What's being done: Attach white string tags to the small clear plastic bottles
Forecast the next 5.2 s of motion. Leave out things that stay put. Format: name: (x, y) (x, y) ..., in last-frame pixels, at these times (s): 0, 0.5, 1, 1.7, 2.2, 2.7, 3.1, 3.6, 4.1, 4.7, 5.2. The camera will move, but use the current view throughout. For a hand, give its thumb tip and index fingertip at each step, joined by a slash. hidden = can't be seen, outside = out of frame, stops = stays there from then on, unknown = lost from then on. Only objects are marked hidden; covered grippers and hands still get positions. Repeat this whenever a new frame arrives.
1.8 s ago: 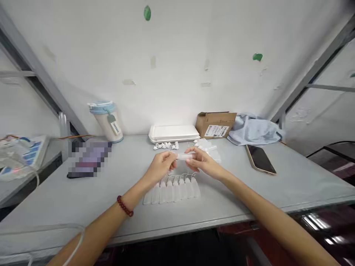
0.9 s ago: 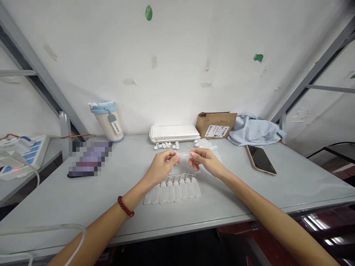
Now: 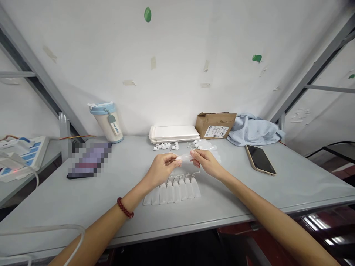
left hand: (182, 161)/(182, 165) (181, 154)/(182, 163) (180, 155)/(181, 165) (181, 160)/(180, 170) (183, 160)/(182, 169) (180, 155)/(182, 165) (181, 157)/(182, 167) (183, 159)/(176, 172) (184, 165)/(178, 176) (184, 158)/(175, 172) (183, 160)/(177, 172)
right hand: (191, 151)/(196, 163) (192, 150)/(197, 164) (187, 158)/(185, 159) (189, 156)/(191, 162) (190, 152)/(196, 164) (188, 160)/(182, 156) (188, 159)/(182, 157) (188, 157)/(187, 165) (188, 155)/(200, 162) (188, 160)/(185, 160) (187, 158)/(187, 165)

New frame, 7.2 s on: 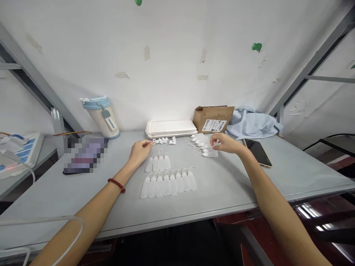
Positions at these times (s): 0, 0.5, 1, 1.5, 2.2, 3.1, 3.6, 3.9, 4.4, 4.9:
small clear plastic bottle: (192, 181) (192, 181) (192, 181) (193, 183) (189, 162) (182, 155) (181, 155) (181, 155) (181, 153) (184, 154)
small white cap: hidden hidden hidden (150, 147) (164, 147) (175, 154) (174, 150) stops
left hand: (152, 143)/(154, 144) (151, 146)/(155, 143) (150, 147)/(156, 143) (149, 148)/(154, 145) (169, 147)/(167, 149) (177, 154)/(176, 153) stops
right hand: (215, 147)/(213, 146) (213, 147)/(212, 146) (202, 153)/(203, 152) (199, 186)/(190, 185) (190, 162)/(189, 162) (186, 160)/(178, 164) (185, 162)/(180, 168) (185, 163)/(182, 170) (188, 158)/(179, 163) (186, 155)/(182, 157)

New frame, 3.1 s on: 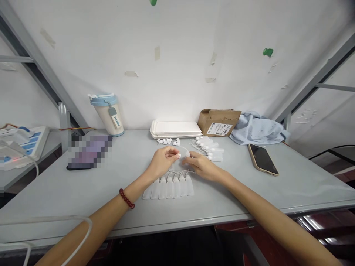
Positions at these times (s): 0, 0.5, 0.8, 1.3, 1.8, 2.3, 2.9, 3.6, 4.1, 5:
right hand: (190, 163)/(182, 166) (190, 164)/(184, 170) (189, 165)/(186, 173) (192, 160)/(184, 165) (191, 158)/(187, 159) (191, 155)/(191, 155) (191, 156)/(191, 154) stops

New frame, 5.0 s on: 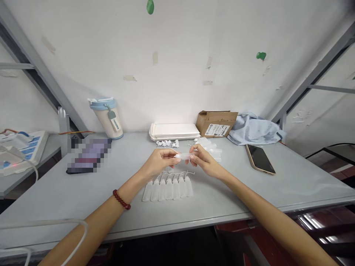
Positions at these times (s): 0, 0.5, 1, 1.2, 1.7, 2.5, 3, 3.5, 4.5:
right hand: (191, 155)/(192, 154) (192, 155)/(193, 154) (192, 154)/(193, 154) (192, 154)/(193, 153) (191, 154)/(192, 154) (193, 152)/(195, 157) (188, 159)/(189, 156) (190, 155)/(193, 160) (188, 159)/(189, 162)

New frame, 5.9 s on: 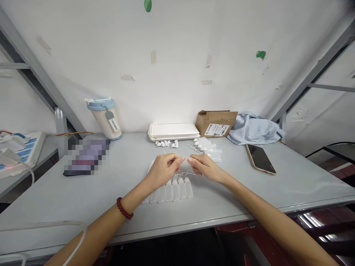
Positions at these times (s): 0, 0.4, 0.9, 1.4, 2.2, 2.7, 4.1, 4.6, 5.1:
small clear plastic bottle: (187, 160) (187, 160) (194, 149) (212, 132) (213, 138) (214, 148) (215, 153) stops
small white cap: (183, 159) (182, 159) (189, 147) (207, 130) (208, 137) (208, 147) (208, 152) stops
left hand: (185, 158)/(180, 169) (184, 158)/(177, 169) (167, 146)/(166, 157) (158, 146)/(160, 142) (157, 148)/(158, 147) (158, 150)/(157, 150) (158, 150)/(157, 150) (158, 147)/(156, 149) (158, 147)/(155, 150)
right hand: (188, 158)/(198, 169) (188, 157)/(192, 167) (198, 142)/(203, 154) (215, 131)/(213, 138) (215, 136)/(214, 137) (216, 151)/(219, 149) (215, 156)/(217, 153) (219, 143)/(222, 147) (224, 157)/(219, 153)

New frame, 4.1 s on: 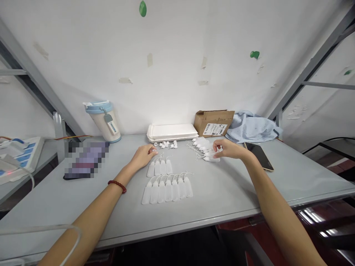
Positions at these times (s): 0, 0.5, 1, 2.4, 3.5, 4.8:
small clear plastic bottle: (189, 188) (189, 188) (189, 188) (189, 188) (189, 187) (184, 163)
small white cap: (155, 151) (155, 149) (156, 149) (156, 149) (169, 154) (177, 159)
left hand: (157, 152)/(157, 151) (158, 149)/(155, 150) (158, 148)/(154, 151) (159, 148)/(155, 151) (174, 155)/(174, 152) (179, 158)/(180, 164)
right hand: (214, 156)/(216, 152) (217, 143)/(221, 146) (223, 156)/(217, 152) (222, 150)/(215, 144) (188, 186)/(200, 189) (183, 166)/(187, 166)

